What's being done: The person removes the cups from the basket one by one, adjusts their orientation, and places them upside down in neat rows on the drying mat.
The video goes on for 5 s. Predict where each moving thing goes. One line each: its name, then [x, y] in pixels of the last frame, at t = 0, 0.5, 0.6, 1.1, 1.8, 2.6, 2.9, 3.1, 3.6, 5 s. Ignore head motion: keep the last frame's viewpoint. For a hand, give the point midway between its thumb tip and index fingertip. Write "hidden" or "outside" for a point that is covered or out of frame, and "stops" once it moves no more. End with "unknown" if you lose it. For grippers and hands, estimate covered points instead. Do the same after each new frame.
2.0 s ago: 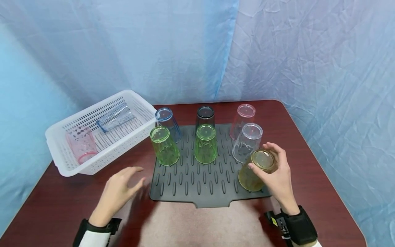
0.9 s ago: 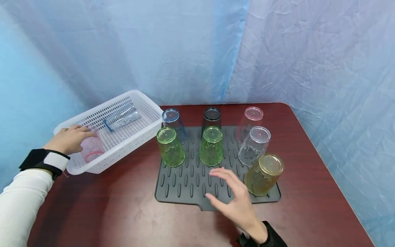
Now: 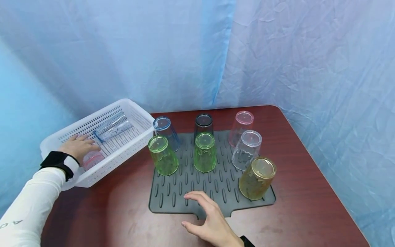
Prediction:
pink translucent cup: [90, 155] [95, 151] [96, 149] [90, 136] [105, 153] [162, 189] [171, 191] [169, 190] [158, 182] hidden
left hand: [95, 159] [97, 151] [97, 150] [94, 138] [104, 153] [163, 187] [171, 190] [169, 189] [129, 190] unknown
right hand: [184, 208] [188, 205] [189, 205] [193, 203] [188, 195] [167, 191] [170, 191] [168, 191] [159, 182] unknown

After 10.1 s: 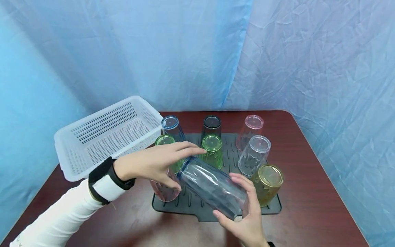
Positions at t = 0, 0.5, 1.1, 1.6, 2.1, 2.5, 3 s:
blue translucent cup: [213, 189] [210, 196] [199, 195] [199, 194] [204, 183] [214, 184] hidden
left hand: [196, 172] [195, 184] [193, 188] [201, 194] [203, 179] [175, 162] unknown
right hand: [223, 195] [222, 201] [205, 193] [198, 190] [203, 185] [213, 182] unknown

